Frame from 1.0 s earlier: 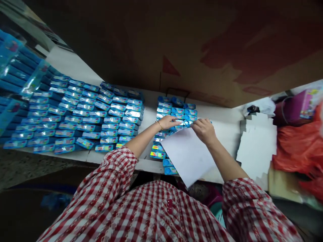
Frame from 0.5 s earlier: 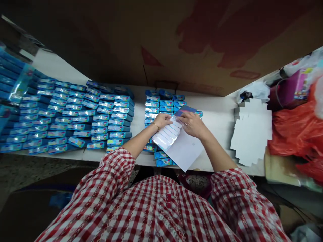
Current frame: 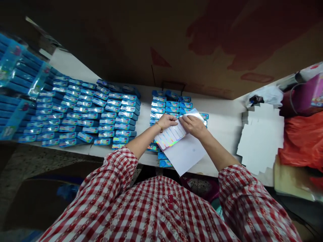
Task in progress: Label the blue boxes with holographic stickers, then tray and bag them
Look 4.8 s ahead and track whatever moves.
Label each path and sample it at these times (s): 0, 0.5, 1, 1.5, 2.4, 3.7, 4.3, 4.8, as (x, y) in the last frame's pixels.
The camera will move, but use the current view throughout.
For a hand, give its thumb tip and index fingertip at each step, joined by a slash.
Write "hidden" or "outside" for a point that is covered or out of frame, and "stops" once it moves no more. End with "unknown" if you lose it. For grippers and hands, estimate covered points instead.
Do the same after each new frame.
creased white-backed holographic sticker sheet: (183, 143) (180, 144) (179, 141) (171, 140) (171, 140) (193, 133) (198, 125) (198, 125)
row of small blue boxes: (157, 118) (157, 118) (157, 118) (157, 118) (157, 118) (157, 118) (158, 122) (139, 125)
holographic sticker strip: hidden hidden (171, 107) (155, 94) (156, 92) hidden hidden hidden
left hand: (178, 124)/(178, 122) (176, 123)/(175, 121) (166, 113)/(167, 108) (150, 94)/(148, 91) (150, 91)/(148, 88) (144, 130)/(144, 124) (165, 140)/(161, 128) (146, 140)/(142, 129)
right hand: (184, 123)/(178, 119) (180, 122)/(175, 118) (176, 104)/(176, 107) (157, 91)/(161, 94) (161, 92)/(162, 92) (199, 105)/(199, 107) (150, 118)/(155, 107) (128, 119)/(136, 107)

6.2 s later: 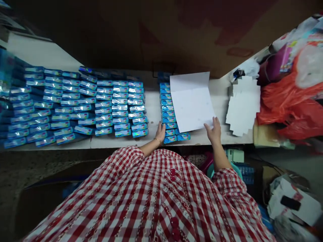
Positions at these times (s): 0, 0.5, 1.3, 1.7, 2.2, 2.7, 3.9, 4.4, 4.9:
creased white-backed holographic sticker sheet: (192, 102) (184, 106) (196, 113) (207, 125) (210, 126) (202, 118) (214, 121) stops
holographic sticker strip: hidden hidden hidden hidden hidden (216, 119) (168, 139) stops
left hand: (164, 124)/(160, 121) (154, 109)/(154, 105) (196, 119)/(195, 109) (207, 121)/(207, 113) (220, 113)/(218, 109) (198, 107)/(197, 106) (163, 140)/(159, 135) (161, 143)/(162, 135) (167, 142)/(163, 135)
right hand: (205, 124)/(213, 118) (216, 115)/(214, 114) (226, 102)/(222, 100) (217, 103)/(214, 105) (222, 108)/(215, 107) (224, 119)/(221, 121) (172, 139)/(172, 140) (176, 143)/(171, 139) (170, 136)/(166, 134)

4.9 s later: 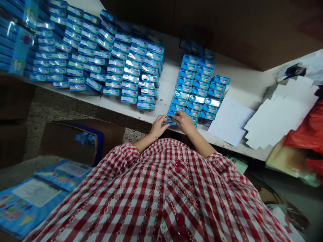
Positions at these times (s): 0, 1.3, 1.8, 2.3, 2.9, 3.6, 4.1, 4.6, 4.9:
creased white-backed holographic sticker sheet: (231, 121) (231, 121) (231, 121) (231, 121) (248, 117) (231, 122) (232, 126) (221, 113) (230, 114)
holographic sticker strip: hidden hidden hidden hidden hidden hidden hidden (246, 109) (207, 106)
left hand: (169, 125)/(168, 116) (171, 124)/(169, 118) (171, 124)/(168, 117) (205, 121)/(205, 118) (237, 126)/(232, 123) (260, 117)/(256, 112) (256, 109)/(249, 112) (229, 83)/(226, 83) (203, 106)/(199, 102)
right hand: (174, 119)/(171, 116) (178, 120)/(176, 119) (183, 127)/(176, 122) (219, 113)/(217, 110) (239, 134)/(231, 130) (274, 112)/(264, 112) (274, 118)/(266, 116) (252, 112)/(245, 113) (215, 109)/(212, 111)

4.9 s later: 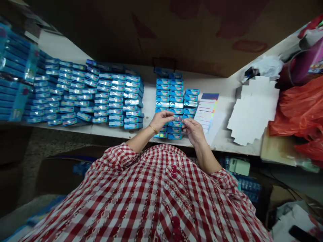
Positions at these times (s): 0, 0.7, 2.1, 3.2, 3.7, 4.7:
creased white-backed holographic sticker sheet: (208, 118) (208, 118) (219, 121) (204, 121) stops
holographic sticker strip: (178, 118) (156, 128) (160, 128) stops
holographic sticker strip: hidden hidden hidden hidden (187, 106) (156, 118)
left hand: (176, 118)/(174, 115) (151, 125)/(149, 123) (215, 104)/(213, 106) (202, 104)/(203, 103) (183, 113)/(182, 103) (152, 117)/(151, 119)
right hand: (184, 120)/(185, 121) (161, 127)/(161, 129) (224, 119)/(226, 115) (222, 111)/(218, 111) (192, 107)/(193, 109) (160, 117)/(164, 120)

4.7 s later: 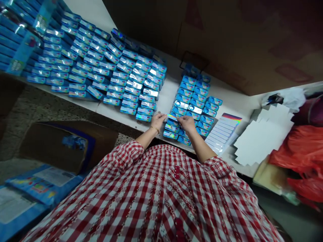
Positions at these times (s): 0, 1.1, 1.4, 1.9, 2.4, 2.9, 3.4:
creased white-backed holographic sticker sheet: (223, 134) (223, 134) (223, 142) (230, 148) (223, 145) (217, 145) (217, 145)
holographic sticker strip: hidden hidden hidden hidden (253, 136) (199, 119) (174, 115)
left hand: (168, 115)/(166, 117) (202, 118)/(203, 116) (232, 126)/(229, 122) (243, 134)/(240, 133) (227, 123)/(227, 118) (195, 120)/(192, 114) (171, 112)/(168, 112)
right hand: (176, 117)/(179, 122) (232, 124)/(242, 118) (237, 136)/(238, 132) (243, 133)/(235, 127) (266, 141)/(259, 139) (207, 120)/(206, 123) (181, 115)/(181, 117)

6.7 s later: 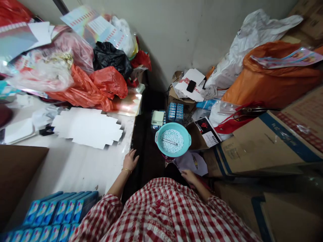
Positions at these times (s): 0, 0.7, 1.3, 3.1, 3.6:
left hand: (137, 155)/(137, 150) (138, 132)/(130, 127) (139, 134)/(129, 129) (107, 177)/(107, 171) (104, 178)/(102, 173)
right hand: (180, 174)/(179, 174) (182, 100)/(183, 100) unknown

